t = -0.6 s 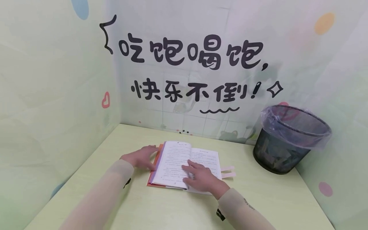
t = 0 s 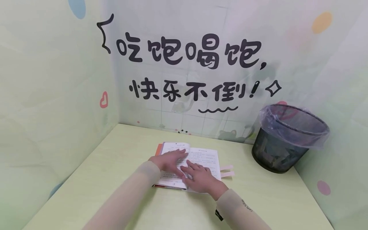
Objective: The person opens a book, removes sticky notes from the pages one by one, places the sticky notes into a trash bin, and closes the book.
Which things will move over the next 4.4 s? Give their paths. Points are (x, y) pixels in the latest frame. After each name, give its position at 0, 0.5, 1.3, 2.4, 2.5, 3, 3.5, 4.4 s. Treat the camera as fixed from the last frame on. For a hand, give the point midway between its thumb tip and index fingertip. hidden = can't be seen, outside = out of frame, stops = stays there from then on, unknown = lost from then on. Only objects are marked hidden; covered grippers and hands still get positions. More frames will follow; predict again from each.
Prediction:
right hand: (176, 172) (178, 171) (208, 166) (201, 156) (199, 159) (189, 164) (179, 169) (176, 174)

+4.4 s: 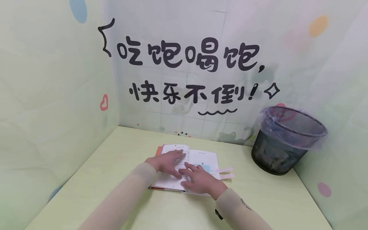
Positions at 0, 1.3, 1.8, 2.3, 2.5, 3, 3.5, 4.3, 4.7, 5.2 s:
blue square sticky note: (205, 168) (205, 168) (205, 168) (200, 173) (201, 173) (202, 171) (235, 140) (290, 113) hidden hidden
right hand: (176, 176) (176, 177) (187, 172) (199, 168) (201, 167) (205, 165) (237, 137) (294, 115) (291, 123) (257, 132)

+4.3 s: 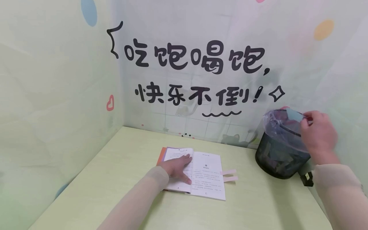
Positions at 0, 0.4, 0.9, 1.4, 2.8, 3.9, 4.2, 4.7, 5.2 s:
pink sticky tab: (229, 172) (229, 172) (229, 172) (229, 172) (232, 170) (290, 124) hidden hidden hidden
right hand: (300, 117) (296, 125) (261, 134) (229, 158) (231, 166) (292, 124) (277, 128) (234, 151) (215, 173)

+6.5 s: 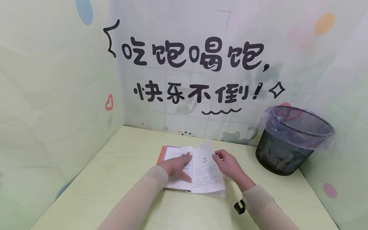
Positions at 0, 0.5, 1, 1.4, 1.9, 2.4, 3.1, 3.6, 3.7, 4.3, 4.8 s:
left hand: (187, 168) (187, 167) (186, 166) (178, 165) (163, 167) (169, 156) (186, 165) stops
right hand: (208, 155) (199, 160) unknown

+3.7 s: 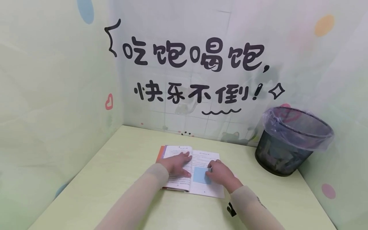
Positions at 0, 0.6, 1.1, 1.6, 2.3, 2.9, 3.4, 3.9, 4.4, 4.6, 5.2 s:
blue square sticky note: (201, 175) (202, 175) (201, 175) (218, 158) (278, 113) hidden hidden hidden hidden hidden hidden
right hand: (203, 171) (204, 171) (206, 171) (221, 157) (282, 116) (293, 122) (255, 133) (225, 163) (223, 178) (223, 179) (227, 178)

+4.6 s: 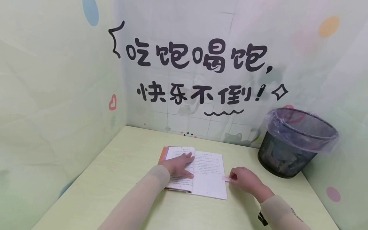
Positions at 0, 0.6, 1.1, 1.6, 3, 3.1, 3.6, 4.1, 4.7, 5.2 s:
orange paperback book: hidden (194, 172) (193, 172) (193, 172) (193, 172) (193, 172) (192, 171) (191, 170) (189, 169) (185, 167)
pink sticky tab: (228, 179) (231, 178) (247, 154) (277, 126) hidden hidden hidden hidden hidden hidden
right hand: (226, 180) (230, 180) (244, 157) (275, 128) (242, 147) (236, 151) (224, 165) (225, 169) (227, 171) (228, 172)

